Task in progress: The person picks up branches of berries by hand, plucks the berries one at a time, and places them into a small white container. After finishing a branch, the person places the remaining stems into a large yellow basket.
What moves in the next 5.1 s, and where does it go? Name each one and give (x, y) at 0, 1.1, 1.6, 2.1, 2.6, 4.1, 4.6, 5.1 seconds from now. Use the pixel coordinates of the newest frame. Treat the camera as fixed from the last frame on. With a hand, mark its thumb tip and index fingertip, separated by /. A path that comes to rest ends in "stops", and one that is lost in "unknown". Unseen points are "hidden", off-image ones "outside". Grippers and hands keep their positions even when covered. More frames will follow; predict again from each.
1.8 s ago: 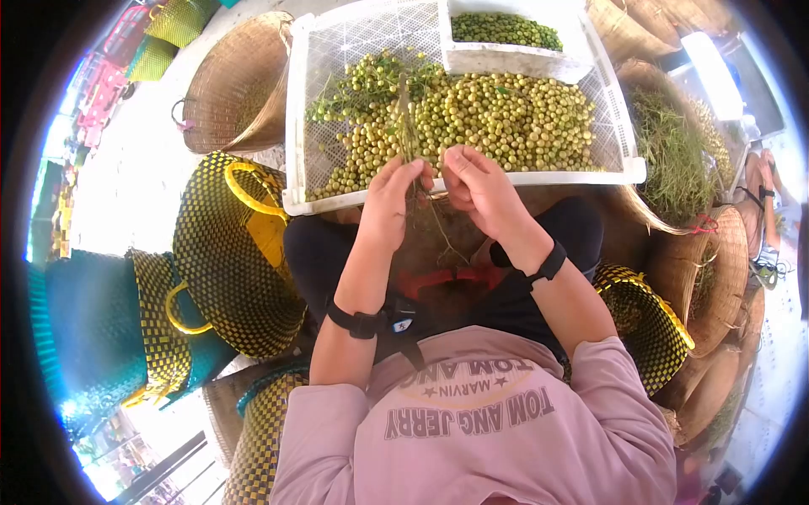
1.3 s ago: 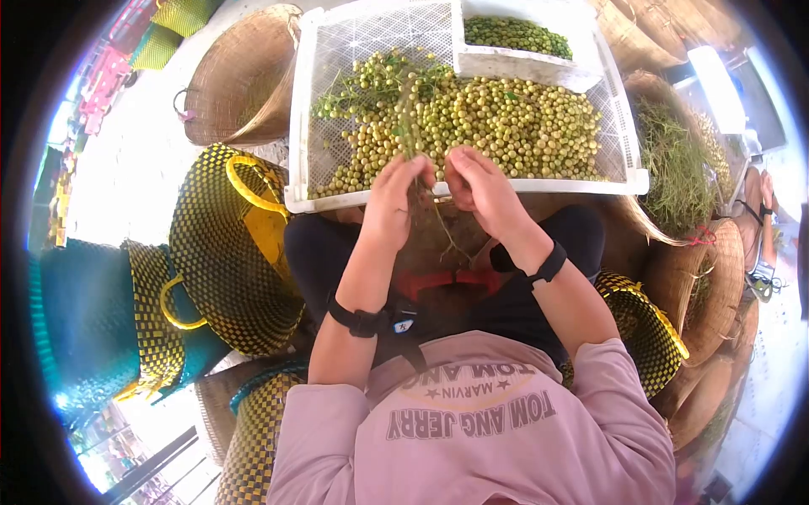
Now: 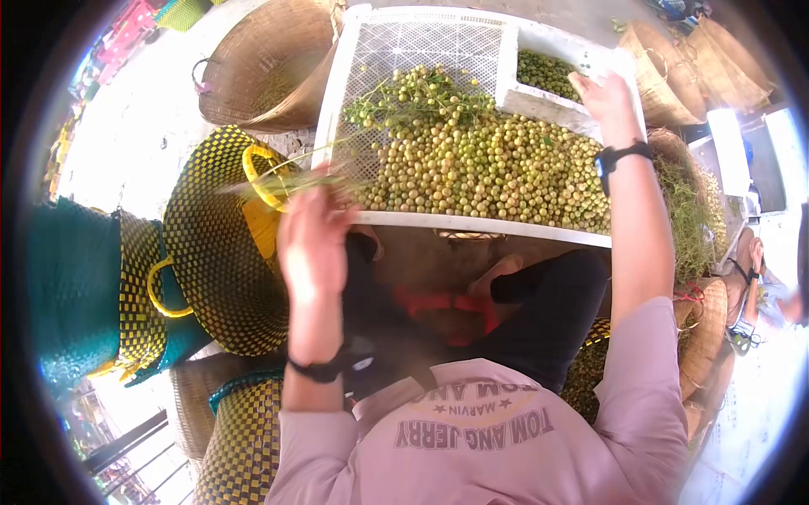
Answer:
thin berry sprig: hidden hidden hidden hidden (467, 109) (461, 139) (439, 141) (423, 132)
left hand: (309, 193)/(317, 171) (487, 112)/(487, 106) (450, 100)/(457, 102) (436, 122)/(449, 115) (481, 109)/(479, 109) (466, 129)/(473, 143) (441, 131)/(447, 143) (440, 131)/(446, 145)
right hand: (599, 67)/(588, 70) (529, 119)/(527, 108) (490, 161)/(480, 164) (542, 137)/(545, 135) (565, 127)/(537, 131) (501, 165)/(482, 172) (503, 166)/(484, 169) (513, 153)/(520, 145)

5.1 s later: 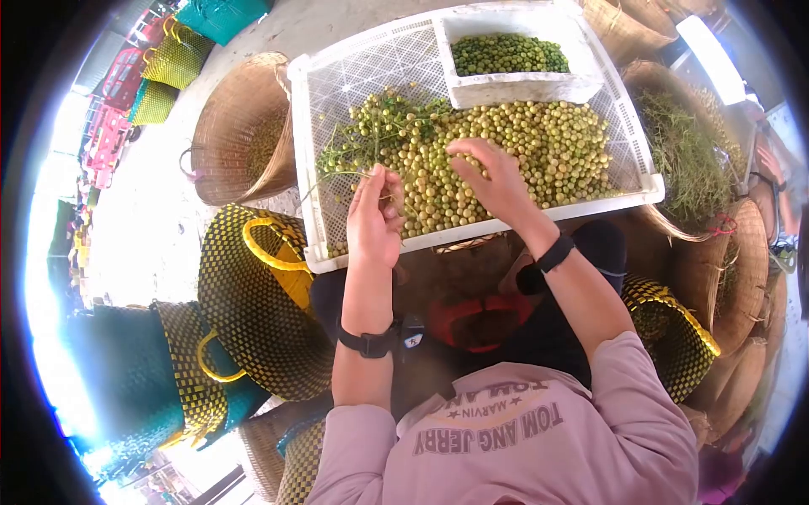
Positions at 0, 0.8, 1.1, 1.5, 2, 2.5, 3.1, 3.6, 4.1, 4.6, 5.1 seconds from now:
thin berry sprig: (360, 175) (358, 177) (351, 184) (347, 188) (241, 323) hidden hidden hidden hidden hidden hidden
branch with dark green berries: hidden hidden hidden hidden (331, 154) (316, 153) (310, 131) (417, 167) (438, 198) (455, 206) (461, 217)
left hand: (376, 168)/(387, 178) (377, 166)/(391, 171) (369, 170)/(381, 172) (359, 177)/(375, 178) (245, 312)/(251, 313) (315, 159)/(305, 151) (299, 111)/(302, 112) (402, 133)/(420, 136) (421, 163)/(434, 162) (442, 183)/(451, 178) (445, 194)/(456, 186)
right hand: (458, 158)/(465, 146) (422, 207)/(427, 204) (443, 200)/(435, 205) (426, 192)/(421, 205) (424, 71)/(427, 73) (382, 144)/(380, 140) (421, 151)/(424, 151) (441, 146)/(428, 158) (489, 178)/(474, 193) (506, 196)/(501, 209) (513, 200)/(498, 210)

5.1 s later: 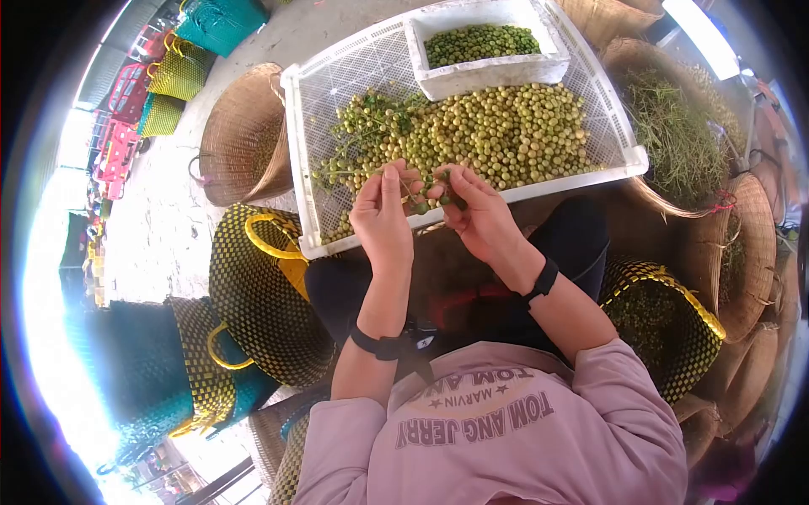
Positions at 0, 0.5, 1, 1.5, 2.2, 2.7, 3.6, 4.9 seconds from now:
branch with dark green berries: (407, 189) (395, 191) (369, 192) (353, 194) (381, 202) (372, 209) (370, 210) (391, 211)
handful of dark green berries: hidden (456, 206) (457, 213) (443, 214) (430, 214) (434, 213) (440, 208) (445, 219)
left hand: (389, 170)/(402, 164) (378, 172)/(392, 168) (352, 178)/(367, 171) (340, 181)/(355, 174) (363, 186)/(378, 180) (371, 189)/(388, 190) (364, 191)/(379, 191) (382, 191)/(389, 192)
right hand: (456, 171)/(443, 181) (458, 179)/(445, 192) (457, 185)/(449, 208) (443, 193)/(434, 208) (426, 185)/(419, 200) (432, 187)/(424, 208) (437, 182)/(427, 197) (433, 194)/(428, 206)

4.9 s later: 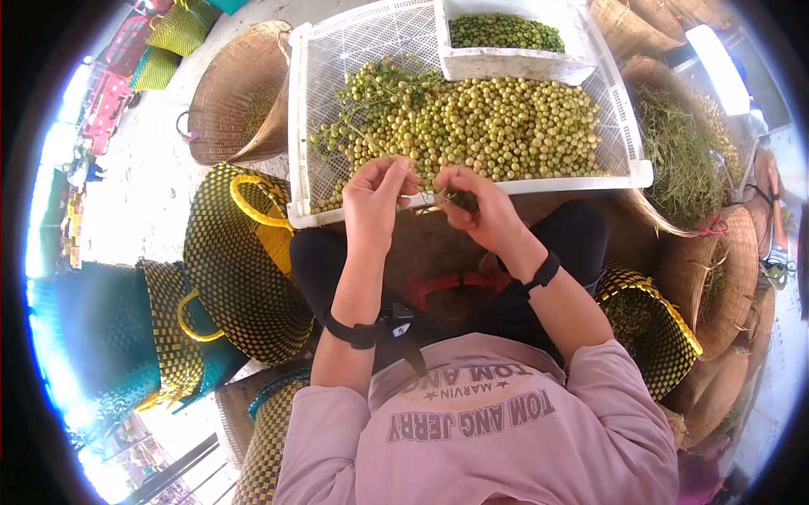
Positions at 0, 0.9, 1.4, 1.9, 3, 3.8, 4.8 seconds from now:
branch with dark green berries: (407, 184) (406, 174) (407, 169) (397, 169) (407, 175) hidden hidden
branch with yellow-green berries: hidden hidden hidden hidden (349, 132) (349, 132) (393, 138)
handful of dark green berries: (464, 201) hidden hidden (452, 202) hidden (517, 16) hidden
left hand: (400, 161)/(406, 163) (398, 147)/(405, 146) (398, 148)/(403, 144) (383, 148)/(390, 144) (392, 152)/(402, 150) (263, 179)/(253, 168) (364, 103)/(378, 102)
right hand: (455, 172)/(447, 184) (416, 187)/(412, 193) (427, 176)/(421, 182) (439, 175)/(438, 177) (414, 186)/(411, 196) outside (390, 127)/(405, 119)

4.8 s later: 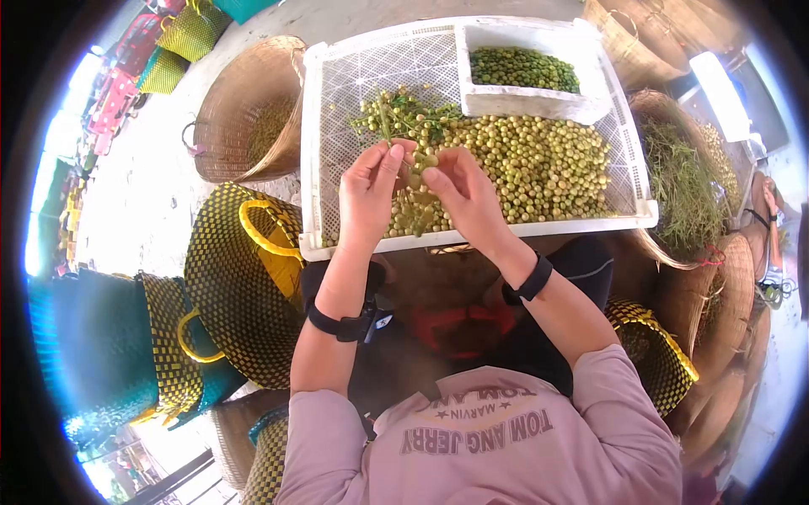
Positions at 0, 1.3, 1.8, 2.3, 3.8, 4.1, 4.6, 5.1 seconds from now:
branch with yellow-green berries: (410, 174) (416, 198) (417, 195) (399, 184) (413, 202) (414, 205) stops
left hand: (398, 149)/(410, 147) (421, 158)/(429, 158) (431, 160)/(436, 159) (401, 144)/(411, 142) (435, 162)/(442, 164) (436, 167)/(438, 171) (430, 156)/(442, 163) (430, 164)/(444, 169)
right hand: (423, 177)/(436, 167) (491, 188)/(484, 194) (452, 202)/(461, 194) (487, 181)/(493, 181) (447, 228)/(452, 226) (452, 226)/(456, 226) (468, 222)/(460, 226) (467, 223)/(467, 232)

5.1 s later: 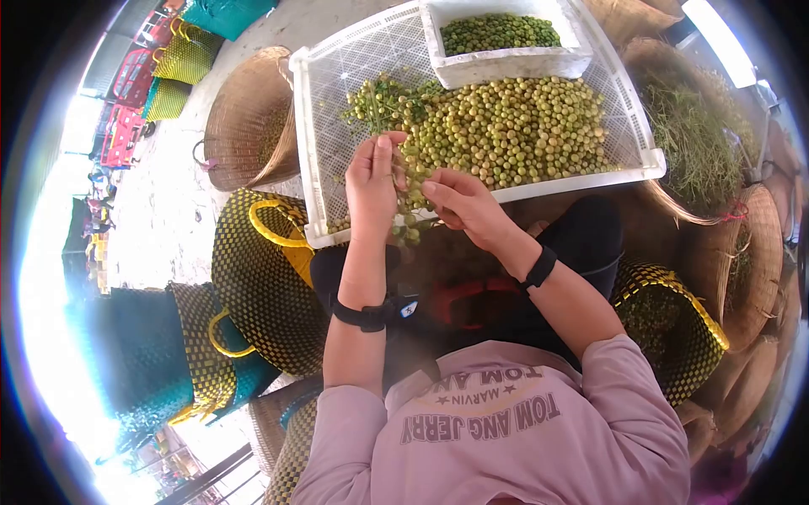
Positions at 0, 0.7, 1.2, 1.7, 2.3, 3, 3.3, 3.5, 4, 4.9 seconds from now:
branch with yellow-green berries: (407, 187) (379, 165) (391, 169) (388, 167) (378, 168) (374, 170) (400, 174) (398, 180) (407, 187) (392, 184)
left hand: (384, 139)/(402, 141) (345, 132)/(362, 133) (343, 137)/(359, 134) (338, 143)/(354, 140) (332, 152)/(350, 145) (348, 153)/(364, 149) (373, 148)/(392, 148) (373, 151)/(391, 150) (390, 156)/(407, 159) (364, 157)/(384, 155)
right hand: (428, 188)/(432, 197) (462, 160)/(458, 157) (441, 183)/(432, 181) (425, 191)/(410, 191) (438, 195)/(436, 200) (477, 118)/(485, 104) (416, 185)/(424, 164) (424, 193)/(432, 179) (433, 176)/(433, 193) (472, 176)/(461, 178)

